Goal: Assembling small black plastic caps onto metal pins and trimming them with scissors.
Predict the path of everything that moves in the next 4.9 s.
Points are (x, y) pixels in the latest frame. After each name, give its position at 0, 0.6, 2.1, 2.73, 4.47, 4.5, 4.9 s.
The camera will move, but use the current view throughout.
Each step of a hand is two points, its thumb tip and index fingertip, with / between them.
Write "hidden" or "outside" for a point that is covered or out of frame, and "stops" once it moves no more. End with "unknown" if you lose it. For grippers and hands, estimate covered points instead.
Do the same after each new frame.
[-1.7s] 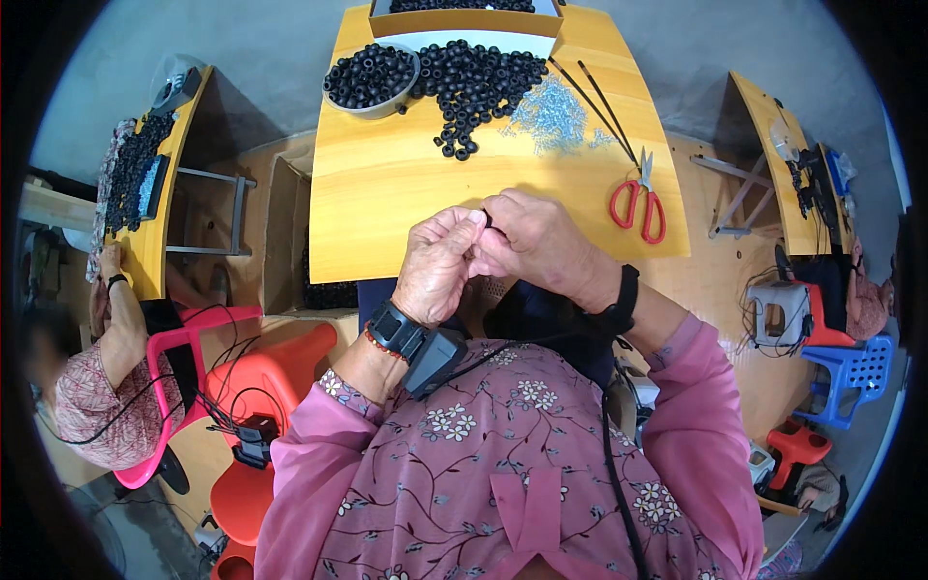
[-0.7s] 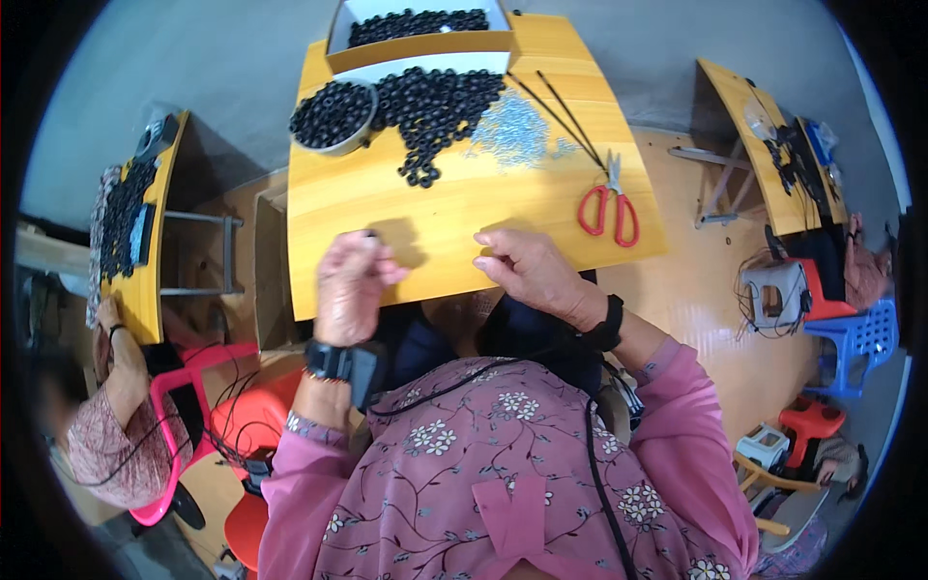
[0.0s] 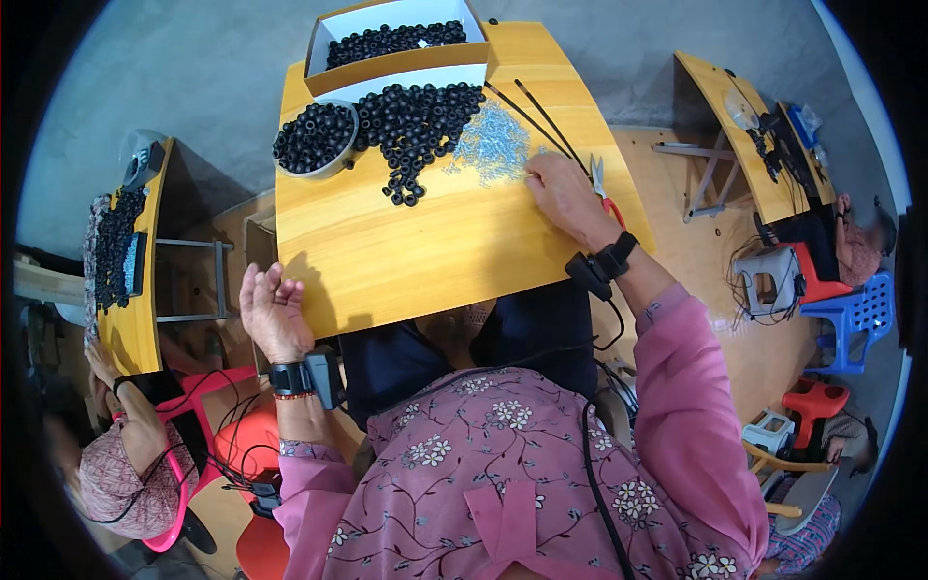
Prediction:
black round plastic cap: (397, 200) (397, 200) (371, 204) (422, 247) (406, 240) stops
left hand: (258, 274)/(252, 264) (373, 219)/(373, 211) (374, 208)/(374, 195) (410, 251)/(418, 244) (405, 245)/(408, 237) stops
right hand: (534, 175)/(532, 169) (500, 231)/(505, 225) (494, 237)/(498, 235) (443, 244)/(436, 239) (411, 196)/(415, 185) stops

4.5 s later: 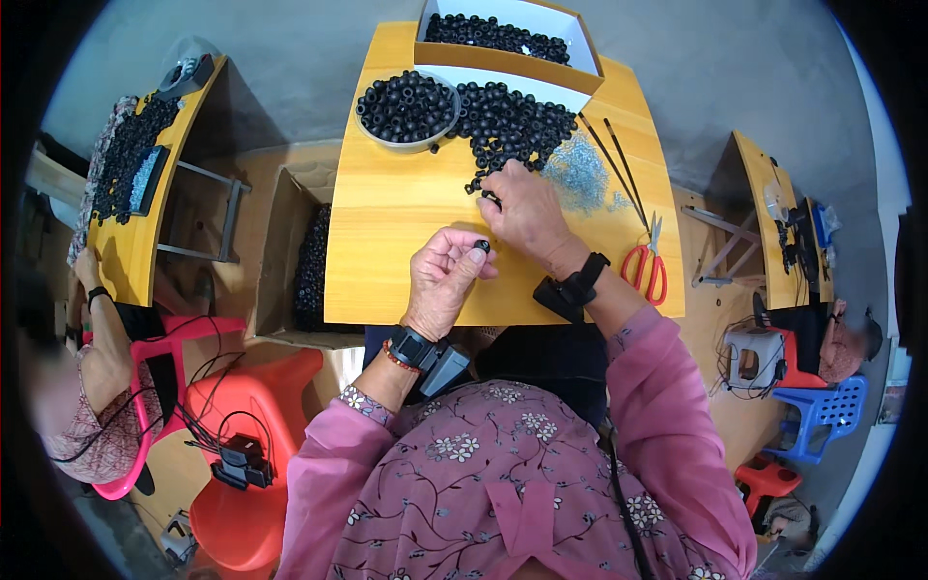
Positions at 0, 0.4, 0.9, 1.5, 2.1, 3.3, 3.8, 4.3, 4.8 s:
black round plastic cap: (481, 245) (481, 242) (477, 240) (498, 249) hidden (502, 254) (501, 251) stops
small black plastic plunger: (489, 196) (490, 194) (535, 250) (527, 256) (517, 245) hidden (510, 247) hidden hidden
right hand: (486, 200)/(492, 191) (498, 200)/(500, 194) (540, 257)/(531, 244) (533, 264)/(530, 250) (526, 249)/(518, 240) (518, 254)/(516, 250) (522, 248)/(515, 245) (514, 254)/(511, 250) (516, 253)/(496, 238)

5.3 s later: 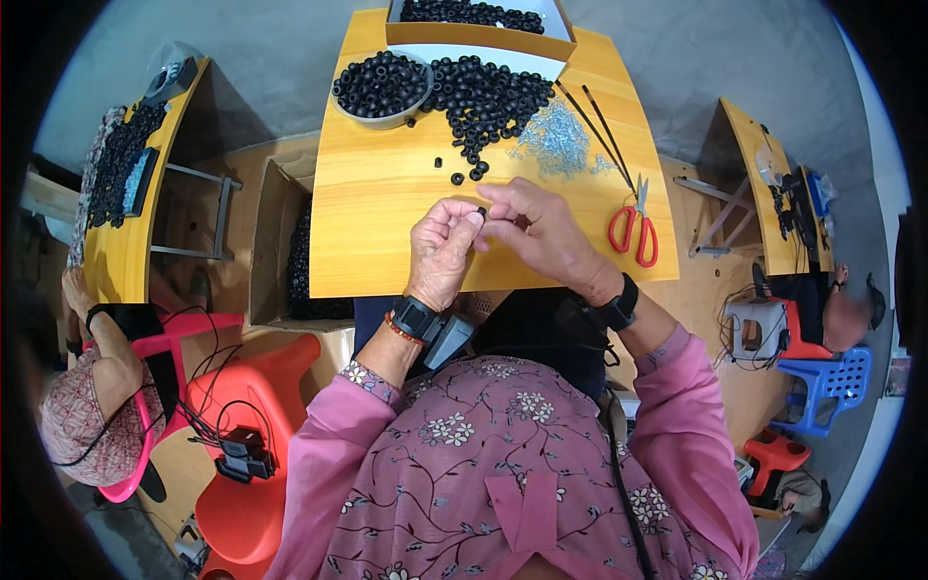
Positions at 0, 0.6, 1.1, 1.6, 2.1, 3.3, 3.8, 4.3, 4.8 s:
left hand: (474, 217)/(477, 214) (472, 212)/(480, 213) (483, 220)/(488, 224) (485, 216)/(489, 219) (486, 219)/(489, 215) (486, 226)/(486, 217) (497, 231)/(494, 223) (486, 223)/(489, 216) (480, 221)/(481, 209)
right hand: (494, 226)/(480, 193) (488, 228)/(503, 214) (486, 237)/(498, 219) (486, 238)/(497, 221) (511, 229)/(498, 220) (501, 219)/(504, 220) (500, 220)/(499, 226) (500, 220)/(490, 219) (504, 217)/(495, 208)

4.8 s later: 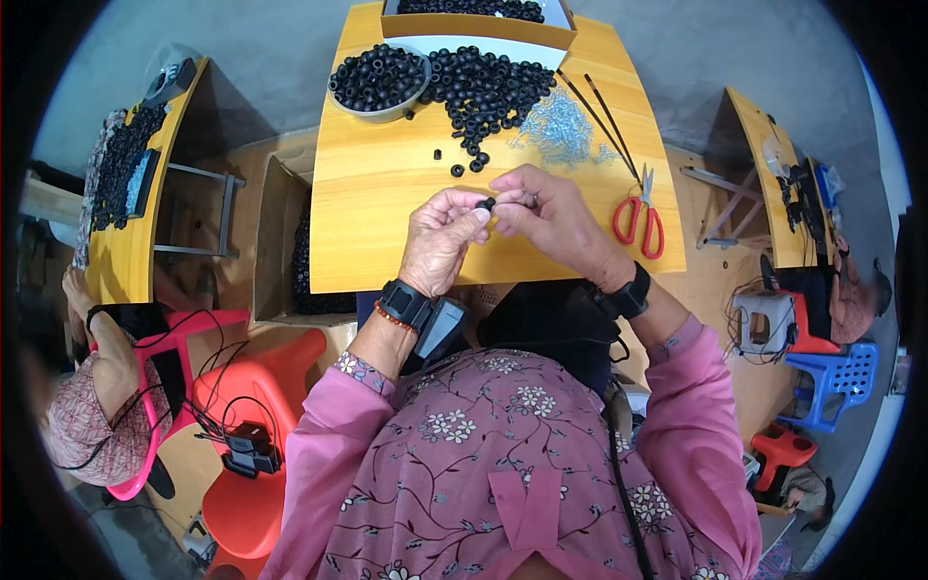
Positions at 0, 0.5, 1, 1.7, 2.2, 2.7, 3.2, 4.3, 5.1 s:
left hand: (479, 213)/(481, 201) (479, 213)/(479, 201) (478, 213)/(482, 203) (469, 206)/(473, 197) (465, 202)/(474, 193) (465, 200)/(474, 193) (463, 200)/(475, 192) (470, 204)/(475, 191) (484, 211)/(485, 202)

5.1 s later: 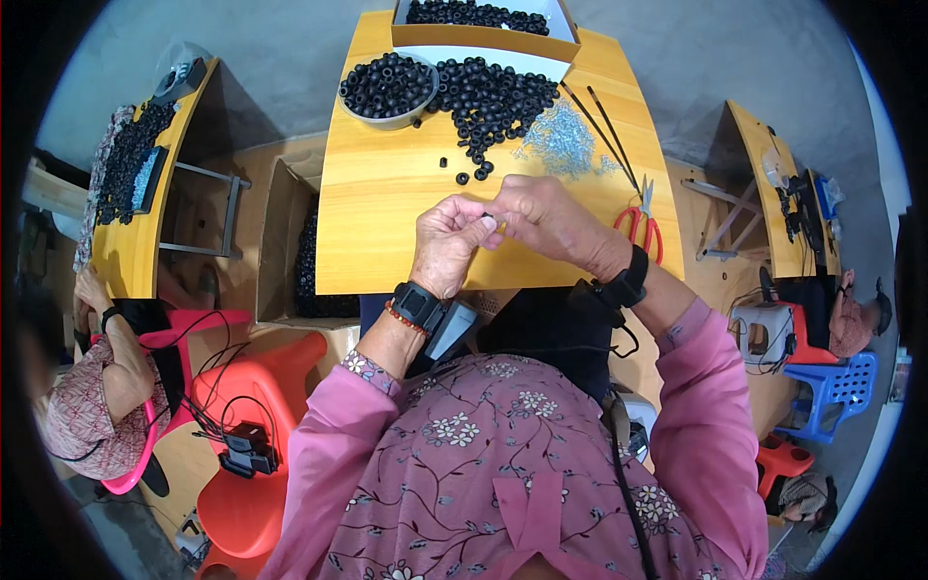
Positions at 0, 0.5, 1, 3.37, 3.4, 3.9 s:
black round plastic cap: (487, 216) hidden hidden hidden hidden (408, 207)
left hand: (489, 220)/(490, 211) (486, 218)/(488, 213) (480, 216)/(484, 210) (494, 223)/(496, 229) (493, 223)/(496, 228) (400, 208)/(413, 213)
right hand: (498, 226)/(504, 220) (506, 223)/(489, 206) (497, 232)/(472, 206) (497, 237)/(502, 219) (496, 237)/(501, 216) (535, 227)/(536, 219)

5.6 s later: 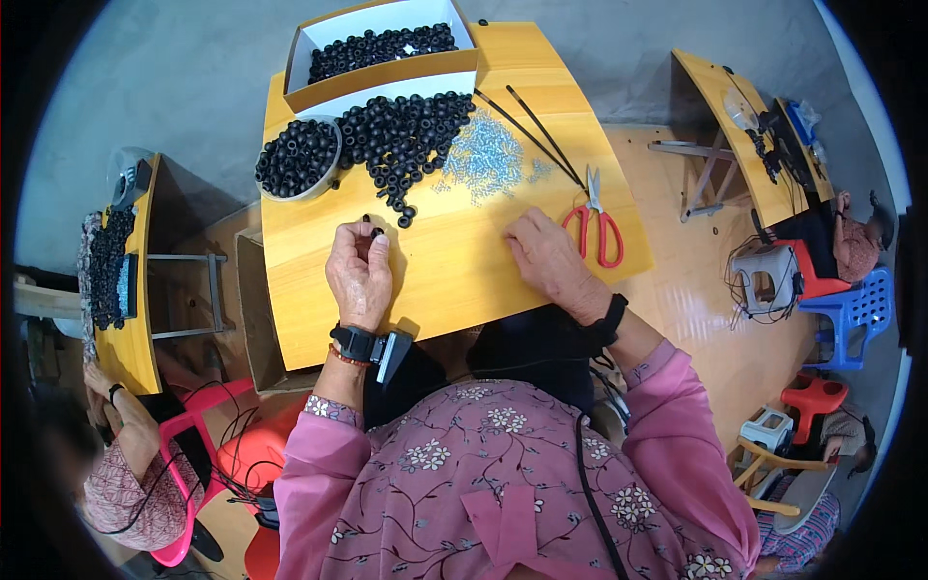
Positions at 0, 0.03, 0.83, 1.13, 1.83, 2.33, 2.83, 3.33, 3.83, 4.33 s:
black round plastic cap: (377, 233) (376, 233) (410, 254) (411, 255) (420, 263) (417, 261) stops
small black plastic plunger: (365, 219) (365, 219) (365, 219) (365, 219) (365, 219) (365, 219) (365, 219) (390, 230) (419, 242) (415, 251)
left hand: (382, 238)/(374, 237) (382, 238)/(374, 237) (401, 253)/(412, 241) (404, 253)/(410, 245) (429, 268)/(420, 259) (423, 264)/(421, 256) stops
right hand: (515, 242)/(514, 234) (515, 242)/(514, 234) (443, 253)/(439, 243) (425, 252)/(422, 245) (432, 261)/(429, 256) (439, 257)/(431, 252) (433, 243)/(421, 239) (382, 222)/(382, 219) (431, 241)/(425, 236) (426, 249)/(418, 246)

